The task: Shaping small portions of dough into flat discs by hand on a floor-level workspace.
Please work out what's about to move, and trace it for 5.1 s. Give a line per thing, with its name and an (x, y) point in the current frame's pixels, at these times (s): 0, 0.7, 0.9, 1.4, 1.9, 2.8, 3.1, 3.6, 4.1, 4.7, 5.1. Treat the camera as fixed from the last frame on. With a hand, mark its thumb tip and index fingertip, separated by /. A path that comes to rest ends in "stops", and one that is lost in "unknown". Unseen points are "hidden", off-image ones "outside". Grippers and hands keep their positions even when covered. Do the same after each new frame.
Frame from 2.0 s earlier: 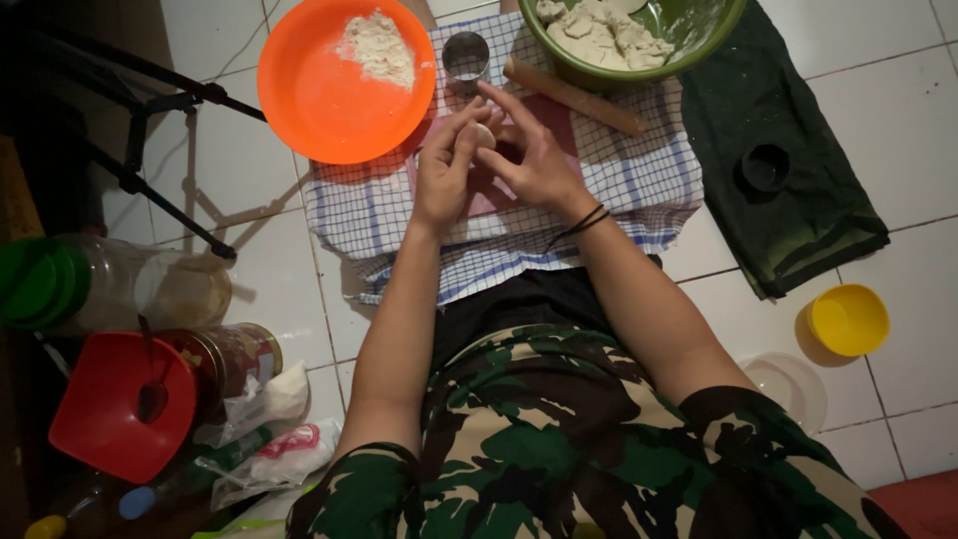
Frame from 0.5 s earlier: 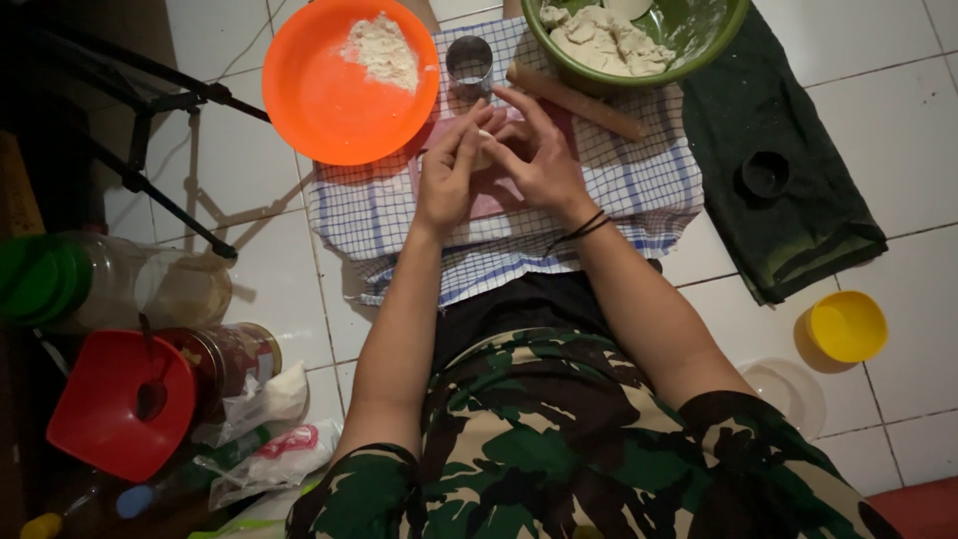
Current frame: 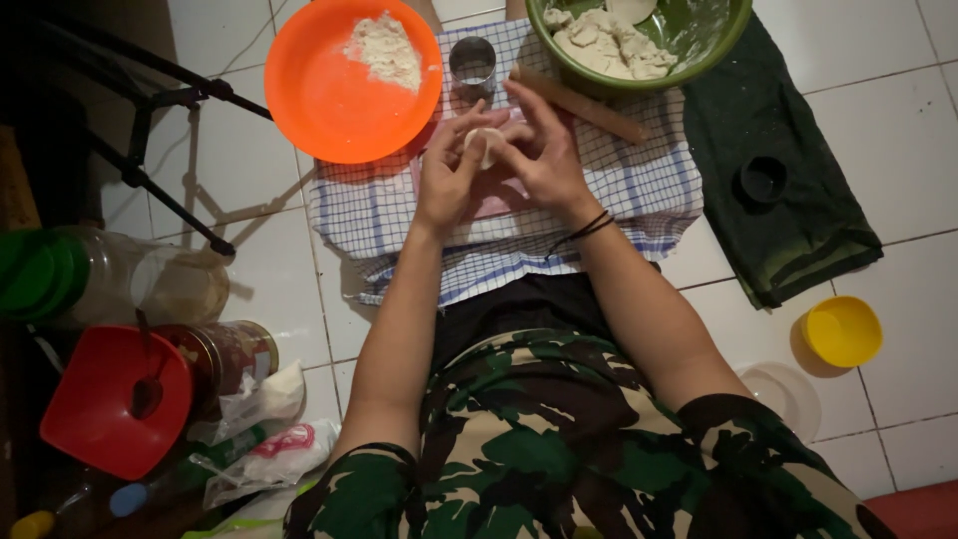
small piece of dough: (484, 144) (479, 140) (481, 145) (482, 139) (474, 139) (478, 141) (479, 144) (484, 136) (484, 134) (484, 134) (502, 132)
left hand: (484, 139)/(489, 120) (481, 141)/(488, 107) (472, 134)/(493, 112) (473, 131)/(490, 108) (480, 136)/(483, 109) (468, 127)/(491, 114) (475, 130)/(489, 107) (479, 131)/(480, 96) (477, 135)/(488, 107) (488, 145)/(488, 112) (489, 143)/(487, 114)
right hand: (487, 148)/(503, 81) (487, 151)/(505, 78) (482, 159)/(492, 86) (487, 157)/(501, 81) (484, 155)/(493, 83) (481, 157)/(489, 80) (481, 155)/(492, 81) (487, 156)/(495, 80) (487, 157)/(499, 79) (497, 146)/(498, 99) (514, 123)/(514, 112)

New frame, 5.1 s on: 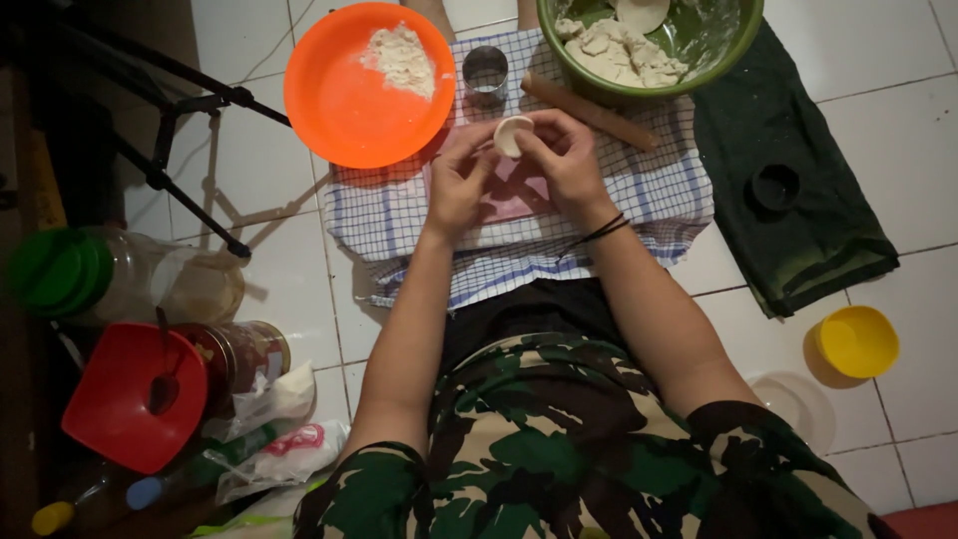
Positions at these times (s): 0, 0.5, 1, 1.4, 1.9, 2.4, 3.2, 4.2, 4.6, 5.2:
small piece of dough: (512, 136) (489, 141) (500, 137) (503, 144) (503, 131) (499, 146) (498, 150) (494, 155) (500, 139) (507, 136)
left hand: (499, 146)/(498, 118) (494, 145)/(490, 118) (500, 146)/(500, 124) (498, 141)/(498, 135) (495, 136)/(493, 130) (490, 135)/(491, 134) (511, 145)/(511, 132) (486, 135)/(486, 130) (497, 145)/(484, 123) (485, 144)/(500, 118)
right hand: (524, 127)/(524, 117) (486, 179)/(489, 128) (511, 137)/(510, 120) (507, 135)/(513, 133) (510, 136)/(523, 102) (491, 159)/(493, 121) (507, 162)/(492, 121) (482, 181)/(487, 115) (498, 146)/(513, 95) (509, 140)/(525, 85)

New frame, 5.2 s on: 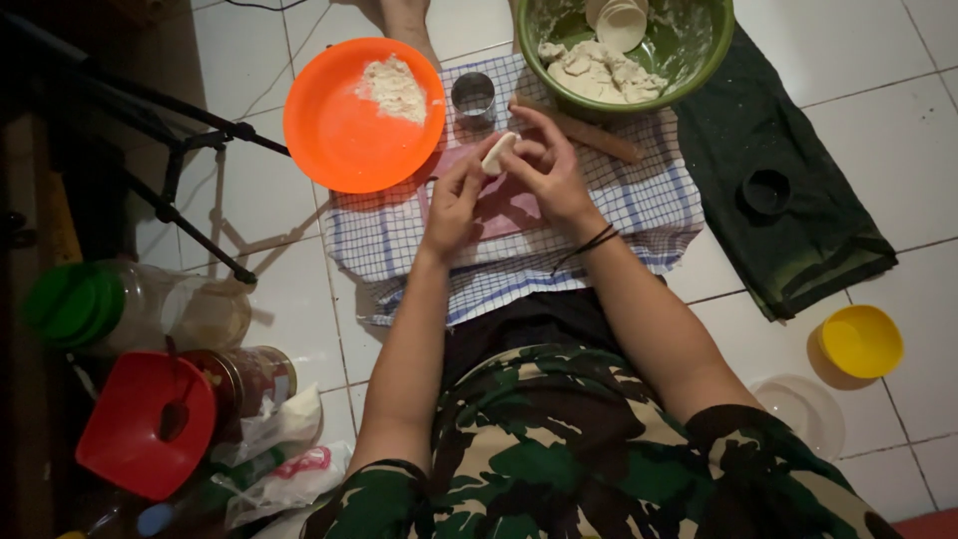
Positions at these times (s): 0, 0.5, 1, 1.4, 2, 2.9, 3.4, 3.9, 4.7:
left hand: (477, 162)/(492, 136) (492, 162)/(481, 145) (488, 158)/(477, 141) (496, 161)/(489, 146) (482, 152)/(482, 139) (491, 156)/(488, 153) (488, 161)/(484, 151) (493, 167)/(489, 153) (505, 167)/(490, 147)
right hand: (500, 157)/(514, 104) (497, 156)/(493, 130) (486, 169)/(488, 134) (491, 152)/(494, 147) (482, 169)/(484, 151) (484, 169)/(488, 155) (485, 161)/(485, 147) (491, 170)/(495, 158) (487, 160)/(496, 144)

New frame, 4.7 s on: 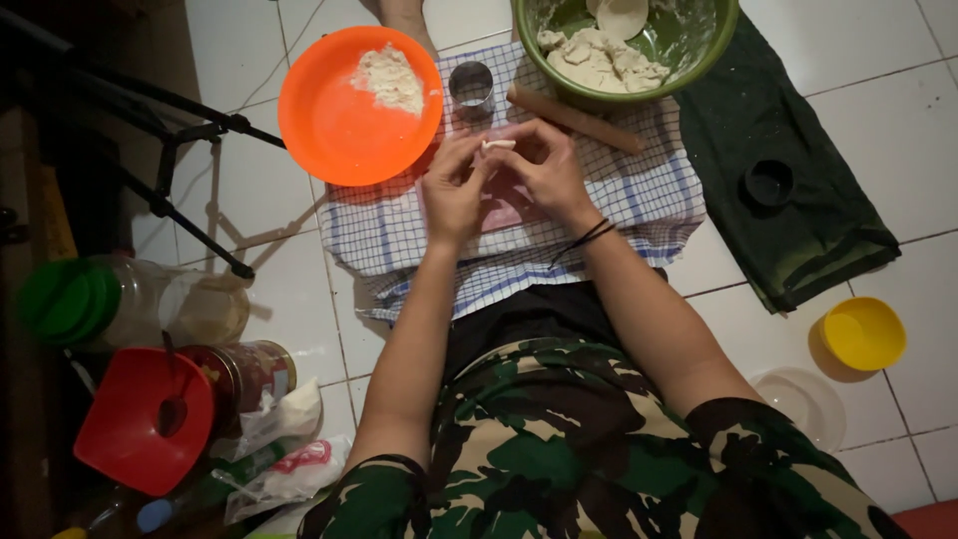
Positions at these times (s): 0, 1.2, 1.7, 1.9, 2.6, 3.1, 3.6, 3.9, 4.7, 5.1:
small piece of dough: (498, 145) (494, 148) (478, 155) (479, 158) (616, 24) hidden hidden hidden (524, 107) (493, 154)
left hand: (505, 158)/(489, 137) (492, 151)/(476, 123) (476, 147)/(470, 138) (480, 151)/(472, 138) (501, 169)/(504, 160) (590, 61)/(596, 34) (604, 31)/(601, 26) (599, 17)/(589, 19) (518, 54)/(521, 31) (460, 110)/(479, 86)
right hand: (487, 151)/(495, 135) (485, 161)/(497, 100) (473, 177)/(470, 136) (473, 185)/(474, 133) (615, 41)/(627, 14) (617, 52)/(628, 34) (627, 42)/(627, 35) (646, 34)/(626, 25) (534, 103)/(525, 91) (497, 162)/(492, 148)

